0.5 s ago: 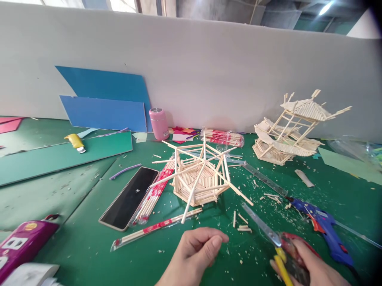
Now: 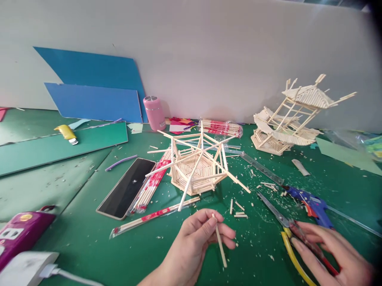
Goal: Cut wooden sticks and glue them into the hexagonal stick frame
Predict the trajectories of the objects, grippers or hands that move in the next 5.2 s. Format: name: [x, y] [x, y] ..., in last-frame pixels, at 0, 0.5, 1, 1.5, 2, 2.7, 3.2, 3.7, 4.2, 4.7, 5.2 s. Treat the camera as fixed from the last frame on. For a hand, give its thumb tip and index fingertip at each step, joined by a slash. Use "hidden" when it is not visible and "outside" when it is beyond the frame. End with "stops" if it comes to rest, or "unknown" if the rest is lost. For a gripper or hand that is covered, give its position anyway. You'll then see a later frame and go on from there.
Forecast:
hexagonal wooden stick frame: [196, 165] [196, 165] [196, 165] [196, 165] [197, 165] [198, 163] [194, 159] [194, 154] stops
short wooden stick: [220, 241] [233, 230] [231, 201] [219, 196] [211, 189] [209, 185] [212, 176] [208, 164] [204, 160] stops
left hand: [220, 217]/[223, 222] [217, 216]/[222, 217] [206, 222]/[212, 217] [195, 196]/[190, 180] [199, 191]/[198, 187] [196, 189]/[202, 187] [191, 176]/[194, 174] [186, 166]/[193, 172] [187, 164]/[192, 159] [189, 166]/[197, 163] [189, 164]/[197, 165]

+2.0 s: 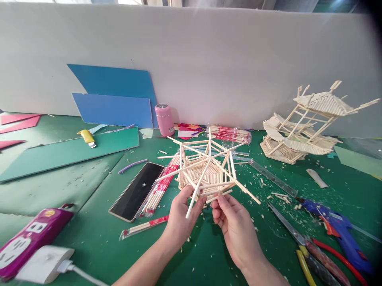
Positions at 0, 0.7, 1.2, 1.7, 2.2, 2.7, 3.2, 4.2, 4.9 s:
hexagonal wooden stick frame: [205, 172] [206, 169] [202, 165] [202, 161] stops
short wooden stick: [219, 196] [217, 192] [220, 183] [216, 171] [212, 167] stops
left hand: [206, 197]/[206, 194] [203, 196]/[209, 194] [199, 183]/[202, 180] [194, 172]/[201, 179] [195, 171]/[200, 165] [198, 172]/[205, 170] [198, 171]/[205, 172] [200, 171]/[205, 177] [199, 171]/[204, 179]
right hand: [220, 194]/[215, 203] [216, 191]/[211, 193] [216, 182]/[213, 182] [213, 170]/[208, 172] [214, 166]/[206, 178] [215, 165]/[205, 179] [214, 164]/[206, 178] [211, 166]/[205, 178] [210, 167]/[204, 180]

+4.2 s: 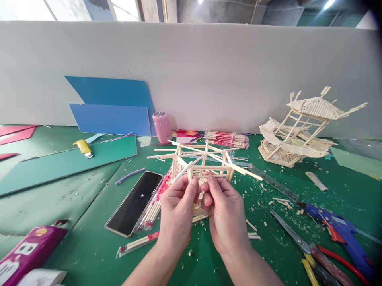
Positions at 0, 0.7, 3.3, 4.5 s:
hexagonal wooden stick frame: [202, 170] [202, 170] [204, 183] [204, 183]
short wooden stick: [211, 176] [211, 177] [245, 278] [287, 247]
blue hot glue gun: [335, 226] [335, 226] [335, 226] [323, 238]
left hand: [199, 180]/[204, 187] [199, 181]/[204, 188] [245, 255]/[248, 276] [285, 250]/[296, 251]
right hand: [211, 175]/[205, 188] [210, 176]/[204, 191] [281, 276]/outside [342, 271]/[325, 256]

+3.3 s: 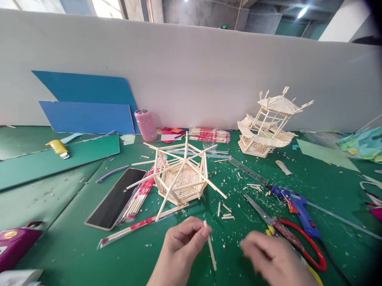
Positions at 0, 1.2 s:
short wooden stick: [210, 245] [246, 218]
blue hot glue gun: [295, 203] [278, 210]
left hand: [211, 228]/[213, 243] [243, 220]/[252, 220]
right hand: [243, 243]/[256, 259] [289, 233]/[280, 225]

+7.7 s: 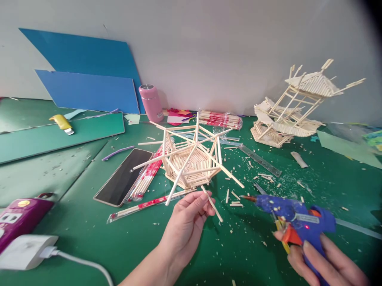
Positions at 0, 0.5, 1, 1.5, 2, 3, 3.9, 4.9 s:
hexagonal wooden stick frame: [192, 158] [192, 158] [192, 158] [192, 158] [192, 158] [191, 150] stops
short wooden stick: [212, 204] [209, 204] [212, 203] [210, 200] [214, 188] [206, 157] [200, 150] [200, 150]
left hand: [209, 195]/[212, 194] [205, 194]/[207, 196] [208, 195]/[211, 199] [206, 197]/[208, 204] [192, 204]/[190, 197] [191, 164]/[196, 164] [193, 163]/[196, 159] [193, 164]/[200, 167]

